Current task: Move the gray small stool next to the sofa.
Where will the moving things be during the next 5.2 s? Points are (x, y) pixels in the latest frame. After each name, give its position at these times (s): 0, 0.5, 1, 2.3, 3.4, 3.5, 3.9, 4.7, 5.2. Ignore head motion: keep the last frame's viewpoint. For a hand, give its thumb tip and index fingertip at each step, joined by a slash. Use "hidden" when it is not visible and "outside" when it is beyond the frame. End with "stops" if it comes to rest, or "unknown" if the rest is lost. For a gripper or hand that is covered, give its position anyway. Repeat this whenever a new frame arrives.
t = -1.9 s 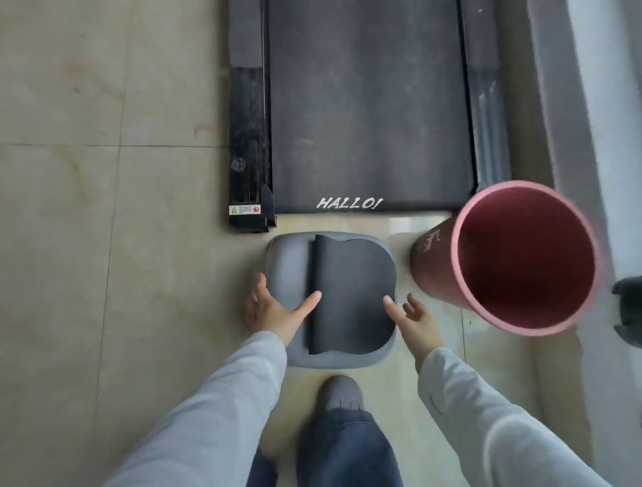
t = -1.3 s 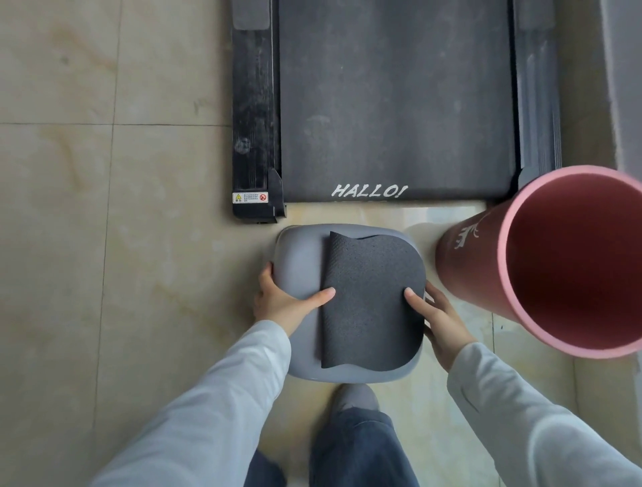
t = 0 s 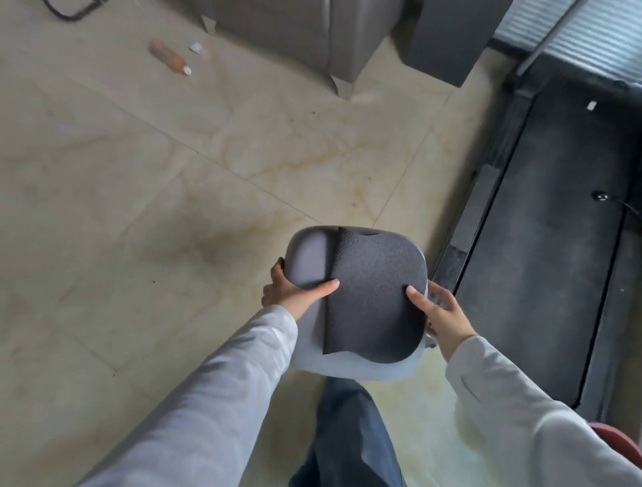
gray plastic stool: (356, 302) (295, 207) (216, 118) (206, 25) (229, 71) (234, 81) (250, 104) (252, 113) (243, 107)
black Hello Kitty cushion: (374, 295) (306, 189) (212, 90) outside (224, 39) (230, 52) (246, 80) (247, 85) (242, 73)
left hand: (335, 280)/(283, 258) (267, 172)/(223, 170) (172, 72)/(145, 83) outside (222, 9)/(230, 6) (229, 24)/(238, 20) (247, 56)/(257, 50) (249, 63)/(261, 58) (232, 52)/(227, 51)
right hand: (407, 286)/(420, 278) (327, 173)/(345, 176) (227, 70)/(252, 81) outside (228, 35)/(242, 57) (232, 48)/(245, 68) (248, 78)/(257, 96) (247, 82)/(256, 95) (252, 61)/(265, 72)

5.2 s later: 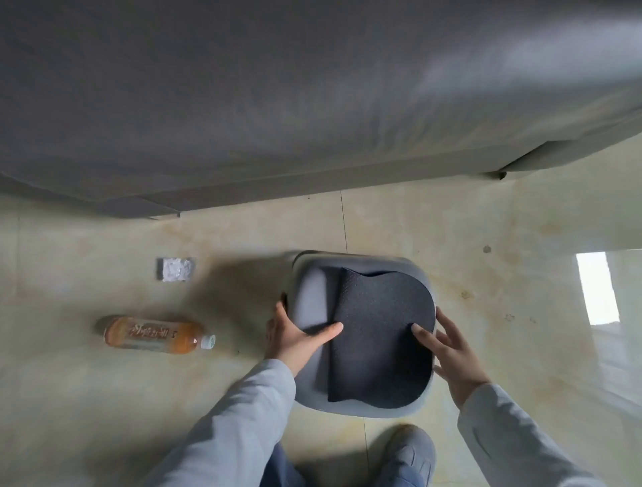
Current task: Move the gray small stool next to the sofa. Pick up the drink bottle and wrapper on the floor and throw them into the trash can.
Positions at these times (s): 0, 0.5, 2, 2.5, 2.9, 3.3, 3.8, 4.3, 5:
gray plastic stool: (362, 334) (361, 325) (366, 317) (366, 317) (366, 317) (366, 317) (366, 317) (366, 317) hidden
black Hello Kitty cushion: (381, 337) (369, 324) hidden hidden (373, 345) (373, 345) (373, 345) (373, 345) hidden
orange drink bottle: (156, 334) (156, 334) (174, 331) (176, 338) (141, 341) outside hidden hidden hidden
clear whitish wrapper: (177, 269) (177, 269) (193, 266) (194, 275) (162, 267) hidden hidden hidden hidden
left hand: (343, 326)/(289, 293) (332, 320)/(280, 302) (153, 325)/(142, 346) (151, 331)/(148, 343) (57, 357)/(71, 361) unknown
right hand: (413, 323)/(428, 299) (396, 303)/(409, 280) (190, 267)/(207, 269) (189, 277)/(190, 290) (140, 275)/(134, 296) unknown

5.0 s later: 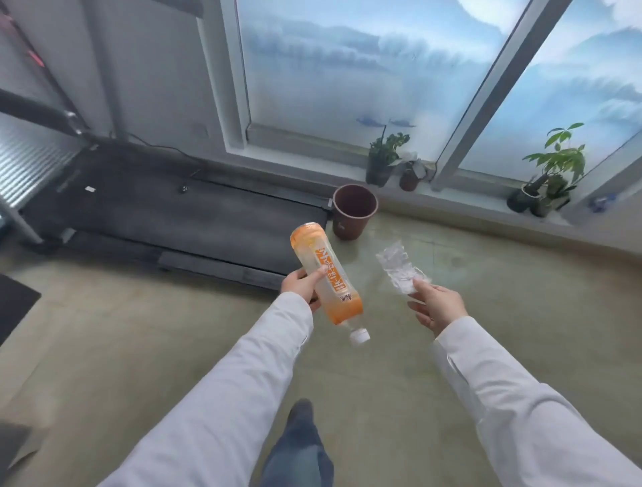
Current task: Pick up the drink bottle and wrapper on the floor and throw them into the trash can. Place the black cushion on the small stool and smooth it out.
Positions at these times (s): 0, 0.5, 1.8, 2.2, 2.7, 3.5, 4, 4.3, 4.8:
orange drink bottle: (328, 279) (367, 219) (362, 198) (364, 230) (354, 221) (354, 221) hidden hidden hidden
clear whitish wrapper: (402, 269) (444, 217) (390, 180) (376, 212) (356, 212) (356, 212) hidden hidden hidden
left hand: (329, 269)/(322, 269) (386, 180)/(376, 186) (371, 147)/(365, 154) (365, 188)/(362, 196) (356, 189)/(351, 199) (313, 193)/(311, 204) (263, 286)/(261, 290) (227, 346)/(228, 356) outside
right hand: (412, 278)/(410, 283) (458, 203)/(457, 208) (400, 152)/(400, 161) (382, 191)/(383, 193) (374, 190)/(375, 196) (322, 187)/(324, 192) (264, 260)/(268, 265) (223, 308)/(229, 315) (101, 411)/(118, 408)

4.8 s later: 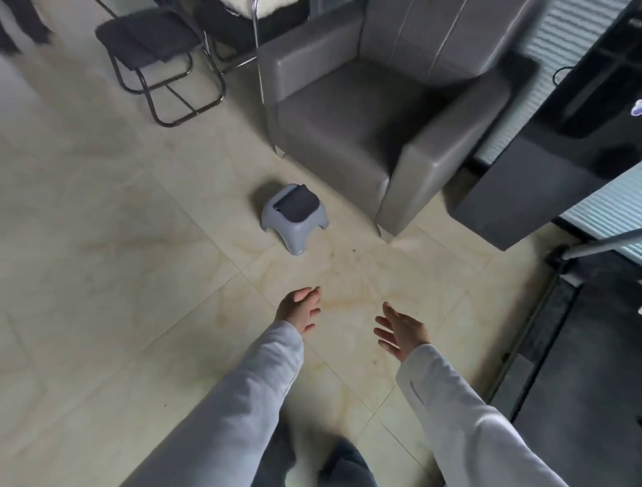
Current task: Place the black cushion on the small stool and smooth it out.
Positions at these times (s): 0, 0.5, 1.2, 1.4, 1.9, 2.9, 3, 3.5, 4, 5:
left hand: (320, 289)/(318, 290) (217, 176)/(223, 180) (255, 126)/(258, 134) (265, 134)/(267, 142) (292, 187)/(291, 190) (305, 199)/(305, 196) (305, 199)/(305, 194) (301, 200)/(302, 197) (283, 179)/(284, 175) (277, 189)/(270, 181)
right hand: (381, 304)/(377, 311) (285, 192)/(283, 202) (303, 153)/(303, 166) (305, 153)/(305, 166) (306, 199)/(305, 207) (312, 205)/(305, 203) (311, 204)/(305, 201) (302, 201)/(302, 199) (313, 205)/(312, 210) (318, 209)/(328, 221)

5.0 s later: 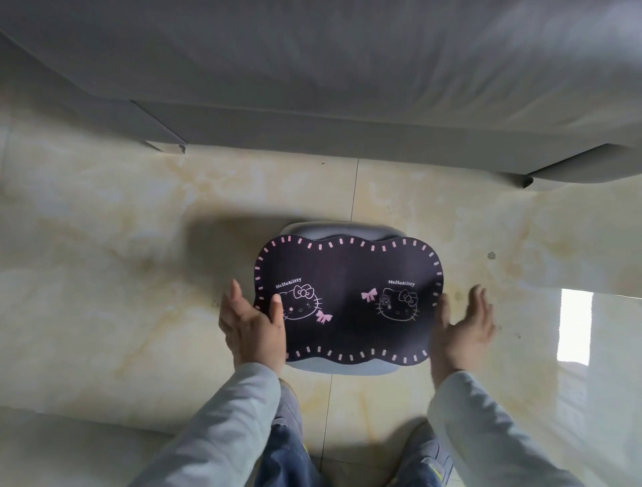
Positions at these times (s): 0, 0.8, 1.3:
left hand: (273, 293)/(232, 279) (314, 297)/(313, 261) (263, 299)/(255, 291)
right hand: (444, 288)/(471, 284) (375, 291)/(381, 257) (441, 312)/(441, 299)

